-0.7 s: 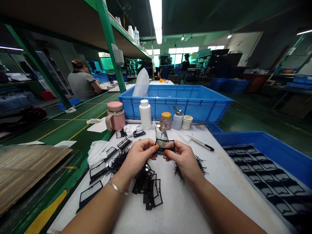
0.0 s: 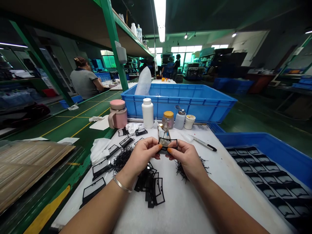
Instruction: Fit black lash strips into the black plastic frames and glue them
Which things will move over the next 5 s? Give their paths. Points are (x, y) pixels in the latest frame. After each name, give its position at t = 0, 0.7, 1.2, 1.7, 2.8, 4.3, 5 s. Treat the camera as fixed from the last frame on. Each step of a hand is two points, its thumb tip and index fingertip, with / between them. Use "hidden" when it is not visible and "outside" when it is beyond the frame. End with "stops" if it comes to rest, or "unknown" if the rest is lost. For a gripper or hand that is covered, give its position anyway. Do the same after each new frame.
black plastic frame: (168, 146) (165, 143) (165, 144) (171, 146) (166, 143) (163, 142) (173, 163)
left hand: (163, 145)/(161, 148) (160, 141)/(160, 144) (159, 141)/(159, 143) (165, 148)/(164, 141) (165, 147)/(164, 145) (162, 147)/(164, 148) (171, 162)/(172, 165)
right hand: (168, 148)/(169, 148) (174, 141)/(169, 147) (176, 139)/(170, 145) (178, 140)/(177, 148) (175, 140)/(172, 147) (184, 137)/(180, 131) (170, 147)/(167, 148)

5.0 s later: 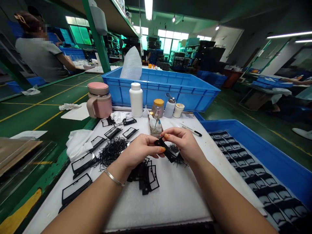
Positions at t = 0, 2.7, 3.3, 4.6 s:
black plastic frame: (168, 150) (157, 130) (158, 132) (159, 133)
left hand: (166, 149)/(167, 152) (156, 133)/(155, 136) (158, 135)/(158, 138) (159, 136)/(158, 139)

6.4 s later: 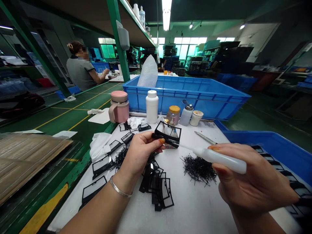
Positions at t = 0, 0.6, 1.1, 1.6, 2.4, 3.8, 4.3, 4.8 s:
black plastic frame: (167, 134) (170, 136) (172, 137) (172, 138) (173, 137) (155, 124) (158, 127) (156, 125)
translucent glue squeeze bottle: (219, 160) (217, 159) (215, 159) (214, 158) (214, 159) (207, 145) (197, 137) (194, 140)
left hand: (166, 139)/(165, 142) (168, 141)/(167, 144) (169, 143)/(168, 146) (170, 144)/(169, 146) (170, 144)/(169, 146) (154, 131)/(153, 132) (157, 133)/(157, 135) (155, 132)/(154, 133)
right hand: (210, 159)/(217, 149) (206, 160)/(213, 150) (204, 159)/(212, 150) (203, 159)/(209, 151) (202, 159)/(209, 151) (203, 146)/(201, 142) (192, 137)/(194, 132) (197, 133)/(201, 126)

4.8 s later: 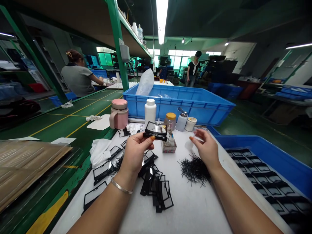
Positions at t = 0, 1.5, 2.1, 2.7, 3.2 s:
black plastic frame: (156, 131) (169, 142) (168, 142) (153, 130) (148, 128)
thin metal needle tool: hidden (179, 137) (181, 139) (191, 134) (170, 137)
left hand: (156, 137)/(155, 139) (168, 147)/(167, 149) (166, 146)/(165, 149) (154, 136)/(152, 136) (150, 133)/(148, 134)
right hand: (192, 138)/(195, 131) (191, 132)/(188, 132) (194, 132)/(190, 133) (207, 127)/(203, 128) (174, 133)/(172, 135)

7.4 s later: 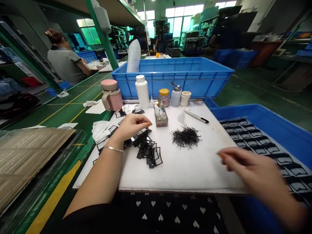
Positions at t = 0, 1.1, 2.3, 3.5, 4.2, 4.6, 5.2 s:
black plastic frame: (157, 156) (164, 149) (166, 119) (166, 126) (164, 126) (160, 119) (184, 105)
left hand: (151, 124)/(151, 125) (152, 119)/(152, 121) (145, 116)/(146, 117) (161, 127)/(163, 121) (158, 124)/(159, 125) (154, 117)/(154, 116) (168, 133)/(170, 131)
right hand: (208, 156)/(206, 158) (176, 150)/(178, 155) (173, 122)/(174, 127) (174, 123)/(175, 128) (176, 120)/(176, 122) (176, 121)/(177, 125) (185, 109)/(185, 116)

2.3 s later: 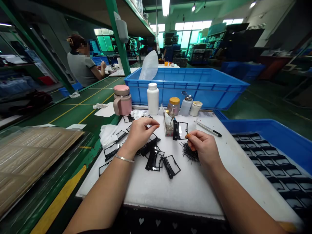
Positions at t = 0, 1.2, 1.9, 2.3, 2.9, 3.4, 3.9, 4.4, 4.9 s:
black plastic frame: (180, 131) (180, 138) (178, 138) (174, 130) (200, 117) (195, 121) (196, 119) (193, 122) (180, 129)
left hand: (158, 125)/(158, 126) (174, 138)/(175, 132) (171, 135)/(172, 136) (168, 128)/(167, 126) (180, 144)/(182, 143) (191, 158)/(190, 159) (190, 158)/(190, 160) (185, 146)/(188, 149) (175, 133)/(176, 136)
right hand: (187, 134)/(188, 139) (188, 136)/(188, 141) (191, 133)/(190, 135) (191, 134)/(191, 137) (201, 122)/(199, 128) (198, 124)/(195, 129) (198, 123)/(196, 130) (196, 123)/(192, 130) (186, 131)/(178, 134)

